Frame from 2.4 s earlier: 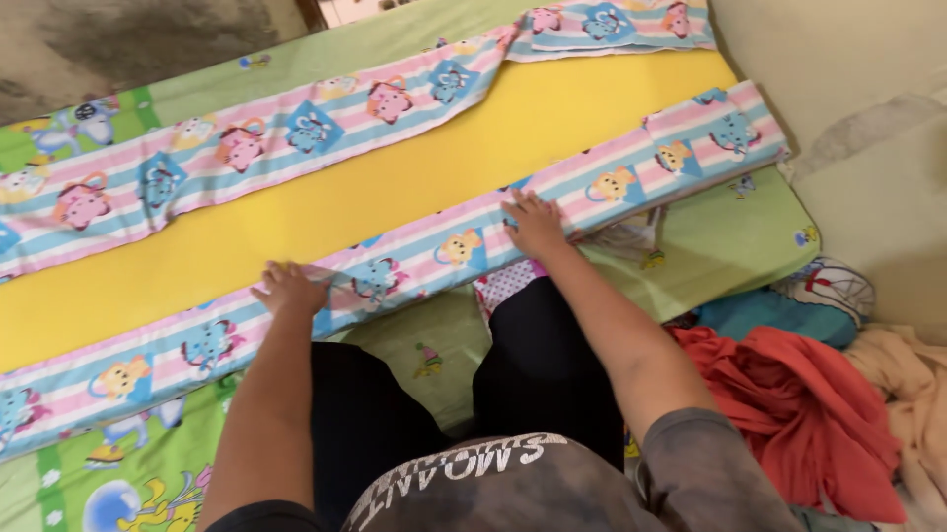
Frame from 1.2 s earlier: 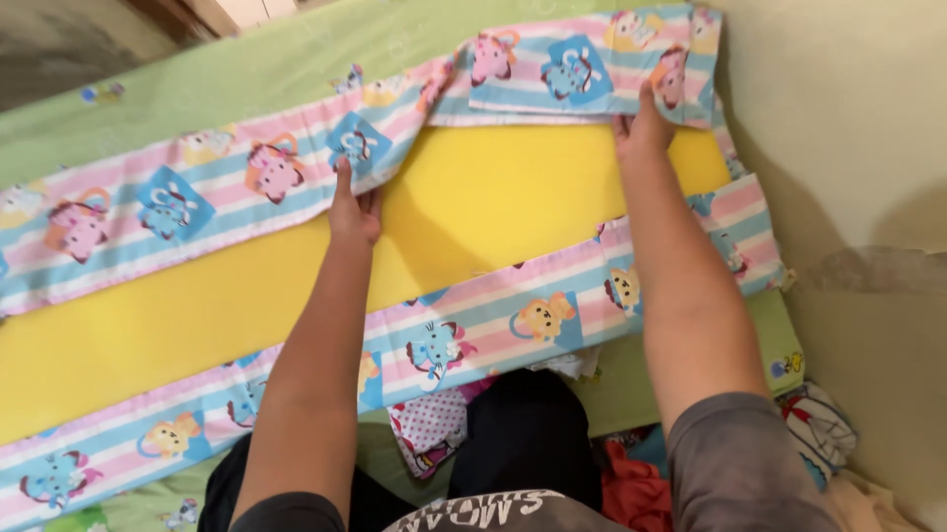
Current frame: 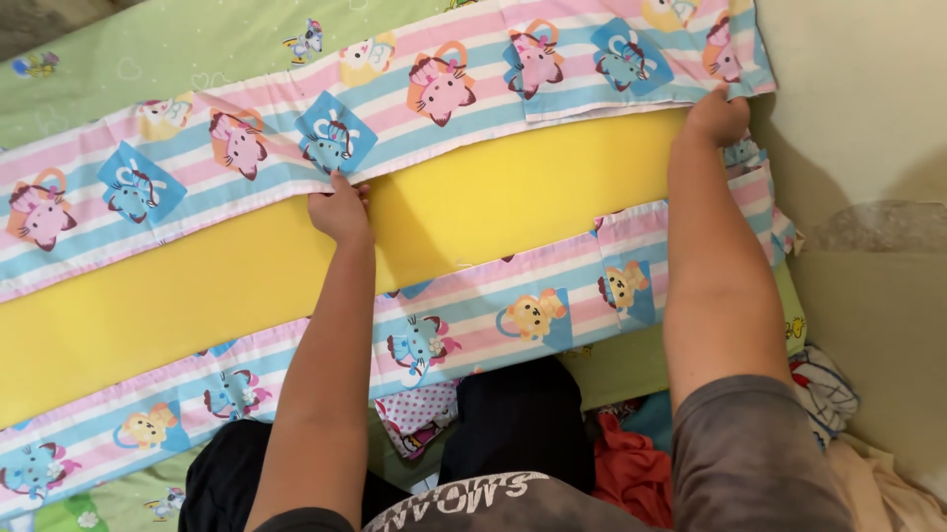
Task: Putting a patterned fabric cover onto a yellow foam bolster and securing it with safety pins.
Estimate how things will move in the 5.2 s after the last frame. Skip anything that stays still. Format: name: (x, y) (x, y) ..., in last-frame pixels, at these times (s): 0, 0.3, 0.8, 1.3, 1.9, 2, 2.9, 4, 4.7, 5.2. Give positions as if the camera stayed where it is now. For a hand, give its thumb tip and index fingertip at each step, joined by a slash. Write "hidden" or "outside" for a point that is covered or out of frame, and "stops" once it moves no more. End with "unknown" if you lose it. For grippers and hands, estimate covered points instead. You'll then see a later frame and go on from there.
pink and blue striped cartoon fabric cover: (419, 337) (403, 343) (400, 413) (400, 413) (440, 380) (430, 393) (158, 522) (186, 498) (177, 516) outside
long yellow foam bolster: (400, 229) (400, 229) (400, 229) (400, 229) (321, 226) (305, 233) (88, 378) (179, 343) stops
left hand: (338, 171)/(342, 180) (350, 177)/(327, 190) (356, 238)/(334, 240) (373, 318)/(378, 323) (262, 353)/(283, 332) (243, 358)/(258, 333) (249, 376)/(265, 357) (448, 350)/(442, 328) (523, 279)/(516, 242) (527, 295)/(508, 263)
right hand: (727, 85)/(720, 95) (604, 88)/(647, 51) (488, 181)/(484, 156) (497, 279)/(500, 264) (641, 223)/(623, 218) (657, 220)/(637, 211) (375, 342)/(378, 321) (568, 250)/(618, 213) (598, 203)/(602, 203) (551, 182)/(562, 182)

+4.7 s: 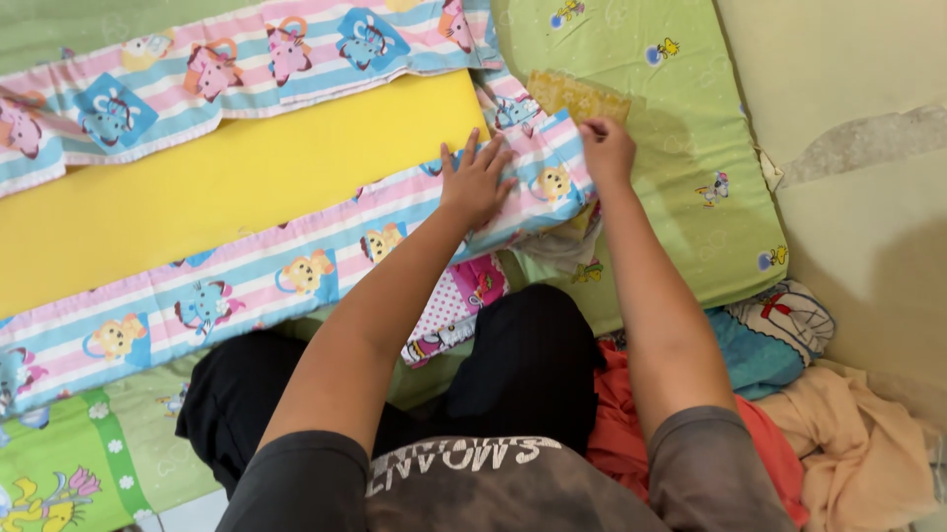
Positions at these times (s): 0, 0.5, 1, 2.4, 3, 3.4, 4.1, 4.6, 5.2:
pink and blue striped cartoon fabric cover: (207, 304) (213, 312) (207, 315) (306, 307) (280, 306) (152, 385) (173, 418) (165, 464) (179, 487)
left hand: (514, 184)/(508, 152) (518, 190)/(502, 163) (515, 195)/(502, 172) (264, 20)/(262, 37) (297, 52)/(288, 79) (309, 122)/(292, 133) (385, 264)/(378, 270) (413, 356)/(400, 359) (412, 354)/(399, 356)
right hand: (582, 123)/(585, 127) (541, 106)/(551, 108) (541, 103)/(560, 95) unknown

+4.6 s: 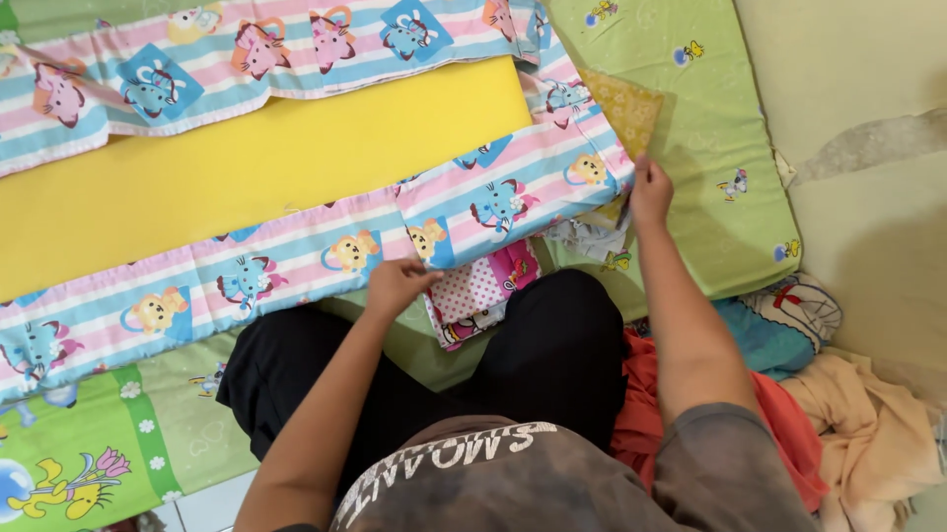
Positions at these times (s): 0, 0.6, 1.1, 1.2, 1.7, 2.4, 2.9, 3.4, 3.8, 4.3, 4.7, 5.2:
pink and blue striped cartoon fabric cover: (249, 279) (259, 285) (270, 286) (275, 285) (275, 278) (270, 276) (270, 275) (277, 270) (280, 271) (272, 272) (273, 272) (284, 264)
left hand: (438, 272)/(424, 279) (438, 265)/(426, 268) (568, 226)/(569, 190) (562, 212)/(565, 182) (538, 143)/(526, 132) (526, 138)/(534, 124) (537, 148)/(545, 139) (562, 174)/(552, 158) (536, 167)/(529, 148) (509, 147)/(496, 145) (506, 154)/(491, 152) (510, 183)/(500, 180)
right hand: (640, 151)/(632, 165) (629, 160)/(643, 173) (615, 158)/(633, 165) (612, 159)/(633, 158) (554, 172)/(552, 159) (562, 147)/(597, 101) (594, 158)/(626, 129) (612, 164)/(630, 149) (541, 182)/(541, 148) (501, 223)/(500, 178) (505, 226)/(494, 195) (520, 213)/(513, 200)

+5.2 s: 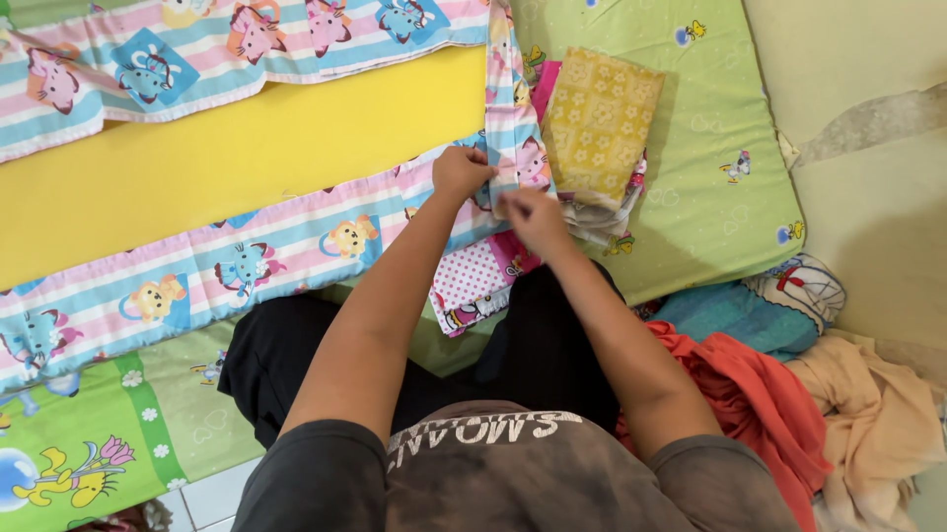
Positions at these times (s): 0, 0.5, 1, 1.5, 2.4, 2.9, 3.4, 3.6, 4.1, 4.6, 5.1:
pink and blue striped cartoon fabric cover: (249, 267) (238, 272) (225, 295) (227, 292) (235, 289) (234, 280) (227, 290) (222, 296) (238, 283) (239, 280) (238, 275)
folded yellow floral cloth: (598, 126) (598, 126) (598, 126) (598, 126) (598, 126) (598, 126) (598, 126) (598, 126) (598, 126) (597, 131) (590, 97)
left hand: (496, 171)/(485, 166) (465, 157)/(450, 138) (459, 154)/(449, 152) (484, 166)/(486, 157) (497, 136)/(497, 140) (488, 133)/(487, 128) (486, 143)/(467, 150) (483, 155)/(463, 153) (488, 185)/(473, 176) (489, 177)/(470, 170) (486, 175)/(470, 169)
right hand: (505, 208)/(498, 194) (490, 191)/(511, 141) (503, 198)/(500, 173) (518, 189)/(513, 183) (490, 220)/(490, 221) (508, 170)/(518, 135) (495, 193)/(499, 156) (490, 199)/(491, 166) (515, 200)/(513, 167) (579, 214)/(580, 206) (559, 201)/(568, 173)

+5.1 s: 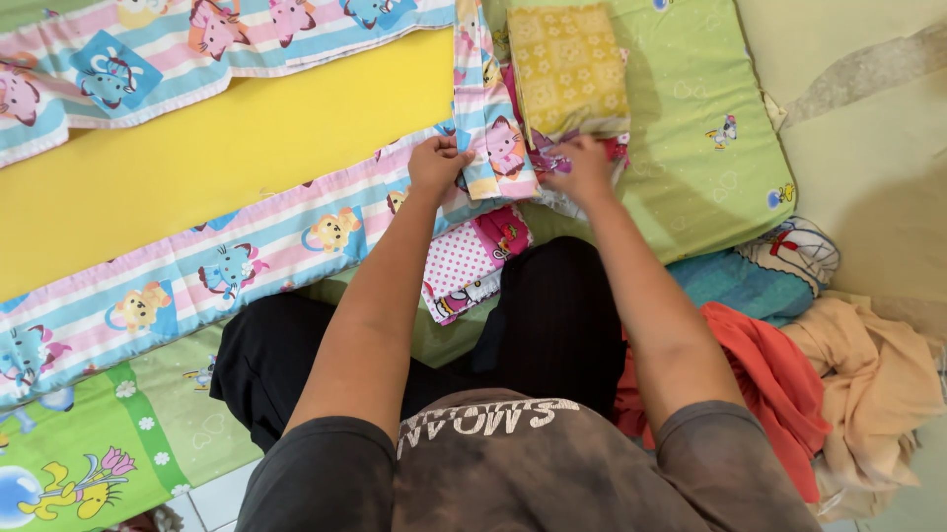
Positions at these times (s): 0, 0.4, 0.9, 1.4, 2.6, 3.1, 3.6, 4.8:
pink and blue striped cartoon fabric cover: (231, 269) (232, 271) (232, 262) (229, 269) (228, 265) (228, 268) (226, 275) (249, 274)
folded yellow floral cloth: (568, 69) (568, 69) (568, 69) (568, 69) (568, 69) (575, 62) (574, 68) (614, 92)
left hand: (473, 155)/(456, 150) (475, 154)/(455, 146) (484, 151)/(483, 146) (483, 152)/(481, 150) (483, 158)/(477, 150) (481, 158)/(460, 135) (481, 168)/(466, 144) (441, 50)/(451, 8)
right hand: (547, 177)/(554, 148) (553, 173)/(557, 163) (499, 145)/(503, 141) (490, 145)/(482, 139) (496, 133)/(489, 140) (594, 98)/(589, 100) (553, 96)/(563, 80) (517, 28)/(546, 17)

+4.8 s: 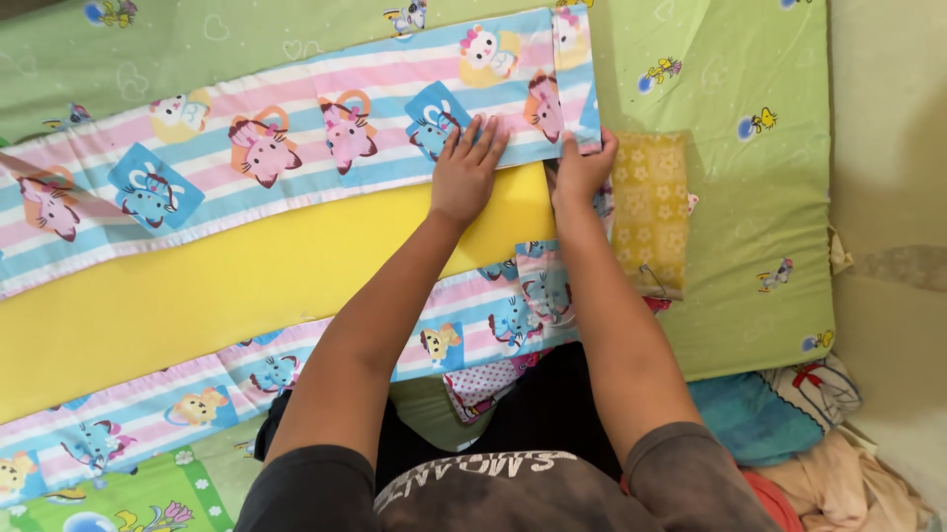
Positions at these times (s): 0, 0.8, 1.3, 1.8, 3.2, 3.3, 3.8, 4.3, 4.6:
pink and blue striped cartoon fabric cover: (272, 372) (243, 388) (265, 380) (233, 438) (232, 446) (227, 453) (228, 468) (234, 465) (222, 478)
left hand: (483, 160)/(498, 125) (358, 208)/(360, 209) (461, 301)/(438, 268) (430, 300)/(423, 295) (452, 193)/(446, 170) (458, 180)/(475, 150) (475, 204)/(531, 161) (526, 145)/(537, 129) (524, 156)/(531, 137)
right hand: (564, 129)/(596, 119) (461, 183)/(448, 179) (474, 163)/(465, 162) (451, 230)/(445, 232) (551, 172)/(546, 148) (539, 172)/(538, 148) (545, 79)/(561, 68) (539, 134)/(604, 83) (536, 156)/(542, 122)

